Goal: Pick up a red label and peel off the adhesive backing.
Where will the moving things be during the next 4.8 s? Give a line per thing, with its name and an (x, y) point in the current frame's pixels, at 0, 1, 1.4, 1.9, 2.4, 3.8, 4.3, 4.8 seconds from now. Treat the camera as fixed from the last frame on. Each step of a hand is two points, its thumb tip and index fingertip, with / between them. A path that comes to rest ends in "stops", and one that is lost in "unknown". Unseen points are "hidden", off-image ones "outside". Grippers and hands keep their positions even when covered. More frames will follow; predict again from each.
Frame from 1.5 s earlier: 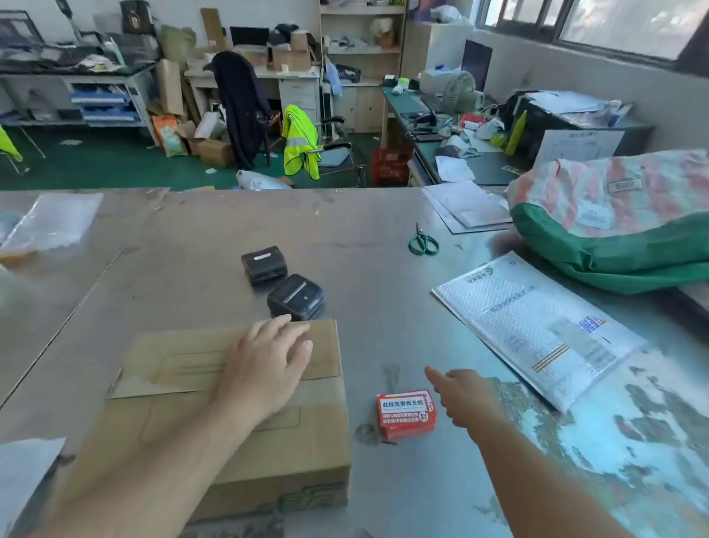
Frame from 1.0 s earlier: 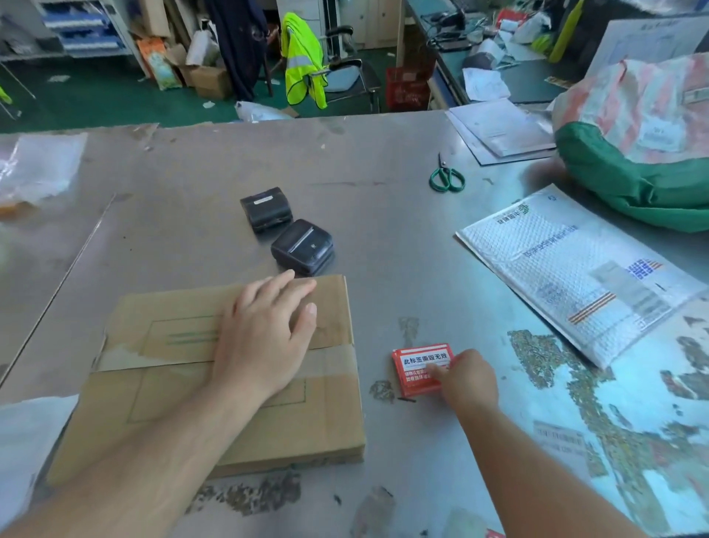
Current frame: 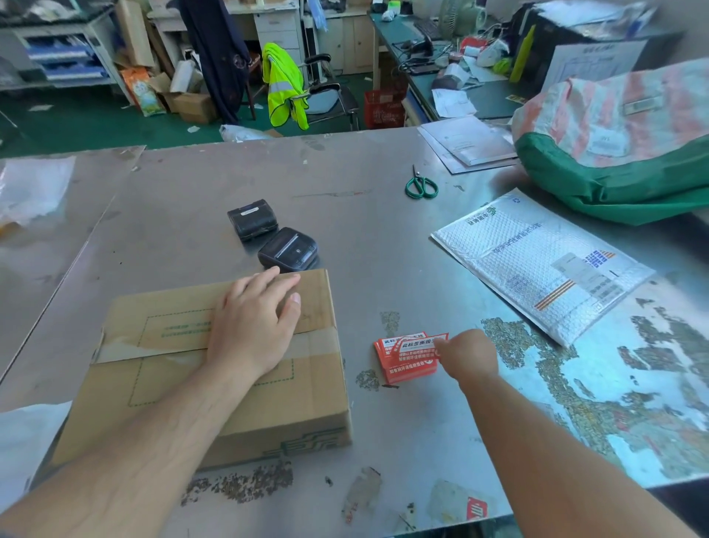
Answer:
red and white seal label: (424, 348) (189, 306) (94, 331) (37, 348) (4, 338) outside outside outside
left hand: (291, 294)/(295, 275) (163, 302)/(174, 311) (76, 323)/(73, 350) (7, 345)/(42, 352) (2, 333)/(64, 330) outside/(34, 328) outside/(50, 329) (13, 344)/(37, 346)
right hand: (442, 340)/(452, 358) (236, 288)/(229, 310) (145, 309)/(150, 327) (107, 327)/(121, 326) (51, 348)/(39, 345) (10, 331)/(2, 334) (12, 333)/outside (36, 328)/(26, 346)

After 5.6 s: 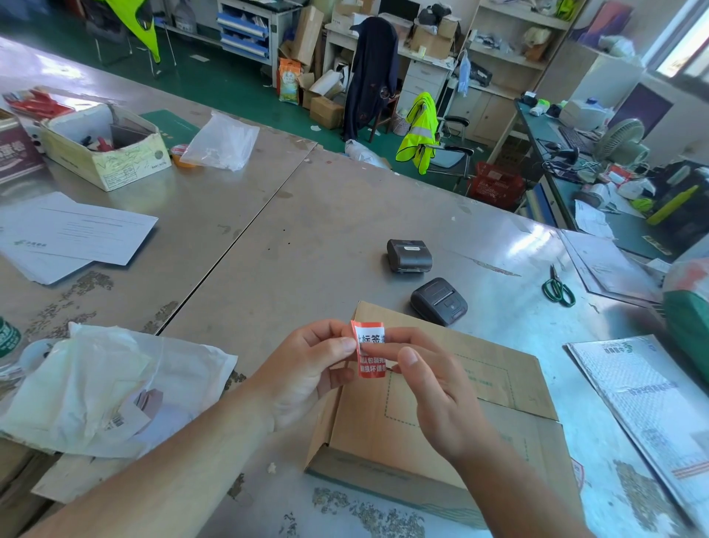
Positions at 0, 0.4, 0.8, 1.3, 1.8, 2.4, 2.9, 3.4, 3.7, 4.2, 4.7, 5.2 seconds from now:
red and white seal label: (370, 349) (372, 343) (370, 340) (367, 338) (370, 336) (390, 349) (395, 354) (395, 356) (395, 351) (406, 331) (393, 346) (402, 345)
white label backing paper: hidden hidden hidden hidden hidden hidden hidden hidden (387, 349) (362, 330) (361, 334) (342, 342)
left hand: (359, 343)/(363, 345) (357, 340)/(361, 344) (365, 337)/(369, 343) (363, 335)/(371, 343) (369, 332)/(369, 338) (388, 342)/(380, 355) (396, 352)/(386, 362) (391, 355)/(385, 362) (381, 353)/(380, 362) (342, 332)/(340, 329) (374, 325)/(383, 327) (340, 340)/(350, 330)
right hand: (406, 341)/(363, 345) (412, 337)/(370, 335) (408, 335)/(362, 341) (408, 334)/(363, 334) (413, 333)/(367, 330) (418, 321)/(377, 345) (399, 332)/(378, 354) (405, 336)/(382, 354) (410, 335)/(383, 347) (434, 319)/(410, 324) (419, 329)/(390, 338) (437, 334)/(414, 339)

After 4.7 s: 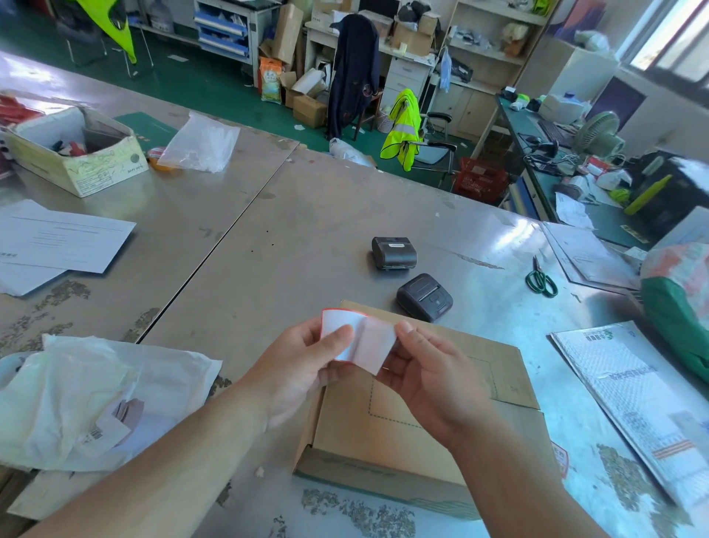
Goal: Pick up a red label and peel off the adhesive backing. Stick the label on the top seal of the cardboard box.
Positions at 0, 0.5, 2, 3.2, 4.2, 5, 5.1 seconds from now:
red and white seal label: (374, 344) (383, 342) (387, 324) (338, 302) (368, 333) (370, 336) (371, 338)
white label backing paper: (341, 333) (324, 342) (306, 319) (294, 327) (286, 312) (304, 318) (306, 319)
left hand: (354, 324)/(364, 325) (321, 340)/(331, 330) (354, 334)/(340, 314) (338, 306)/(332, 313) (301, 305)/(321, 306) (342, 308)/(332, 331) (343, 316)/(327, 337)
right hand: (400, 326)/(372, 336) (417, 330)/(395, 335) (406, 315)/(408, 329) (364, 324)/(358, 342) (399, 340)/(400, 359) stops

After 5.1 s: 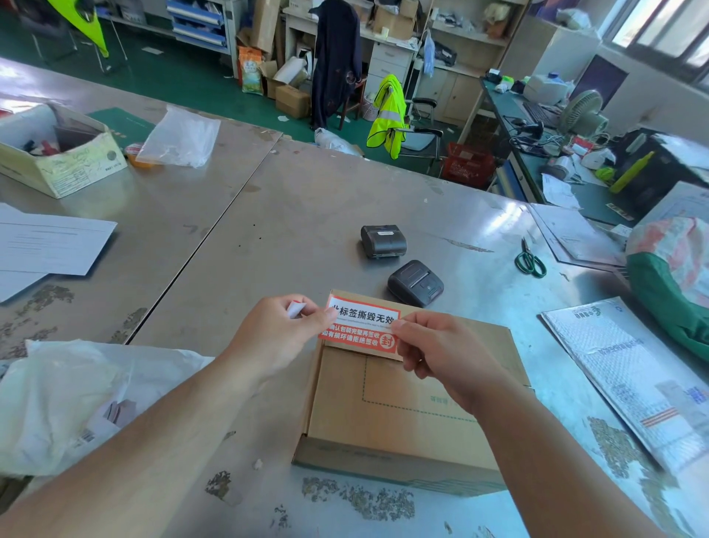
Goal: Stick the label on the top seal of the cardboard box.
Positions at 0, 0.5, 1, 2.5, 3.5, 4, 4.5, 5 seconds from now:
red and white seal label: (361, 325) (360, 348) (359, 354) (363, 358) stops
white label backing paper: (295, 310) (304, 330) (306, 335) (308, 338) (315, 342) (312, 340) (313, 342) (327, 324)
left hand: (332, 305)/(317, 326) (337, 328)/(313, 350) (338, 336)/(315, 356) (343, 341)/(310, 353) (351, 341)/(313, 352) (340, 326)/(315, 354) (350, 342)/(315, 351) (372, 335)/(320, 319)
right hand: (392, 324)/(396, 343) (382, 342)/(397, 365) (382, 345)/(396, 371) (386, 348)/(397, 369) (374, 355)/(410, 369) (388, 339)/(412, 365) (371, 341)/(407, 366) (388, 363)/(417, 371)

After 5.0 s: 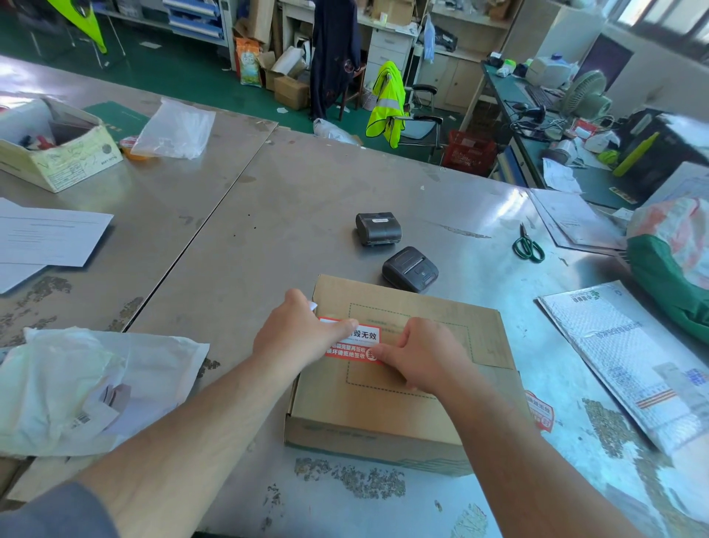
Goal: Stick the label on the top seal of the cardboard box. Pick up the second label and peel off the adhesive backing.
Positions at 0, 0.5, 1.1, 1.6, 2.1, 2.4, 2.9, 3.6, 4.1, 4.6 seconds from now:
red and white seal label: (539, 412) (539, 412) (539, 412) (528, 405) (548, 399) (583, 366) (591, 388) (545, 376) (554, 367) (579, 366)
white label backing paper: (312, 306) (382, 328) (527, 361) (517, 366) (517, 362) (542, 350) (544, 365) (504, 367) (519, 358) (558, 364)
left hand: (356, 316)/(307, 302) (406, 320)/(386, 320) (550, 360)/(528, 365) (535, 363)/(520, 371) (538, 360)/(531, 365) (583, 337)/(569, 358) (576, 362)/(563, 380) (532, 358)/(530, 382) (556, 351)/(551, 366) (623, 368)/(572, 369)
right hand: (373, 344)/(402, 351) (451, 356)/(474, 369) (589, 406)/(595, 431) (536, 401)/(545, 424) (559, 402)/(558, 412) (601, 373)/(597, 380) (618, 373)/(611, 394) (581, 367)/(585, 349) (579, 390)/(550, 366) (607, 377)/(558, 358)

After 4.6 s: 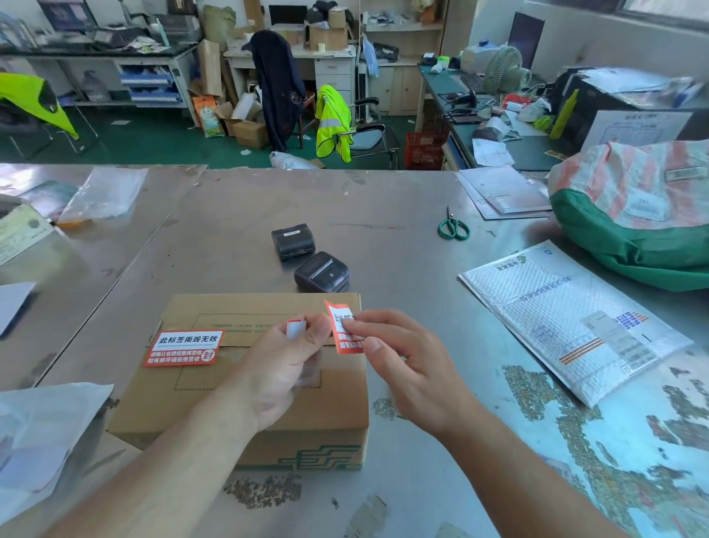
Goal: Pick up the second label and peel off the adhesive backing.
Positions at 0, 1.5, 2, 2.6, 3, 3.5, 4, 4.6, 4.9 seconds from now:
red and white seal label: (345, 328) (336, 326) (342, 329) (345, 324) (346, 331) (344, 327) (361, 344) (361, 344) (361, 336)
white label backing paper: (296, 329) (286, 324) (294, 325) (302, 322) (307, 325) (304, 321) (321, 339) (316, 339) (296, 332)
left hand: (333, 320)/(343, 332) (326, 324)/(322, 330) (334, 326)/(333, 332) (337, 323)/(343, 324) (339, 325)/(343, 334) (336, 322)/(346, 323) (353, 346)/(347, 359) (348, 345)/(346, 359) (333, 340)/(335, 340)
right hand: (370, 334)/(345, 326) (354, 329)/(331, 337) (363, 326)/(337, 338) (369, 316)/(348, 343) (369, 322)/(345, 351) (371, 323)/(330, 322) (376, 307)/(348, 342) (368, 321)/(359, 345) (378, 325)/(363, 339)

